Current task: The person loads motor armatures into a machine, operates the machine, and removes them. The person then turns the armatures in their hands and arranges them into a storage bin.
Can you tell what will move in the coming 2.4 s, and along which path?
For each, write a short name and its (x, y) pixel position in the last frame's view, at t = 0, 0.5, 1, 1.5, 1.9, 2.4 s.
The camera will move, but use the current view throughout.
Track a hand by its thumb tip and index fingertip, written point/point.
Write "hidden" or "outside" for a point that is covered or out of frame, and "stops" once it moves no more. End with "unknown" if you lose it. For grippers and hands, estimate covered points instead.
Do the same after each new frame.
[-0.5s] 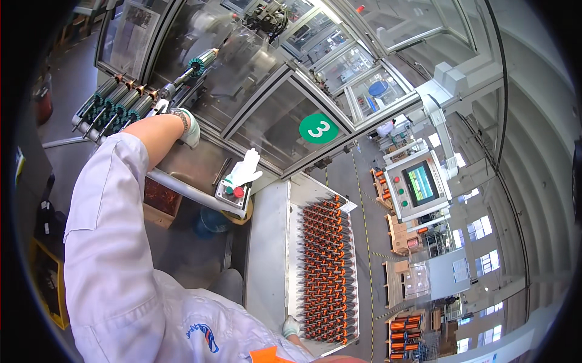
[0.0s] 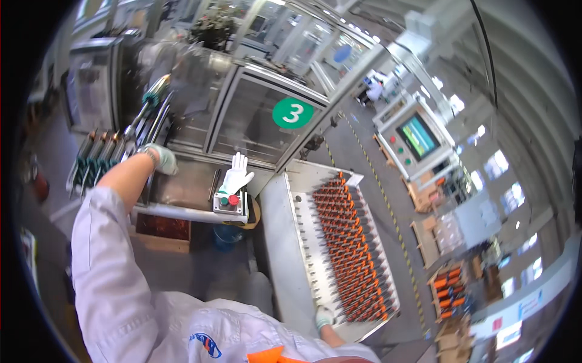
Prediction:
left hand: (165, 178)/(160, 175) (150, 174)/(155, 178) (149, 178)/(148, 174) (151, 175)/(155, 178) (147, 174)/(153, 178) (144, 172)/(148, 173)
right hand: (314, 307)/(314, 309) (313, 306)/(312, 308) (303, 308)/(302, 312) (312, 308)/(309, 313) stops

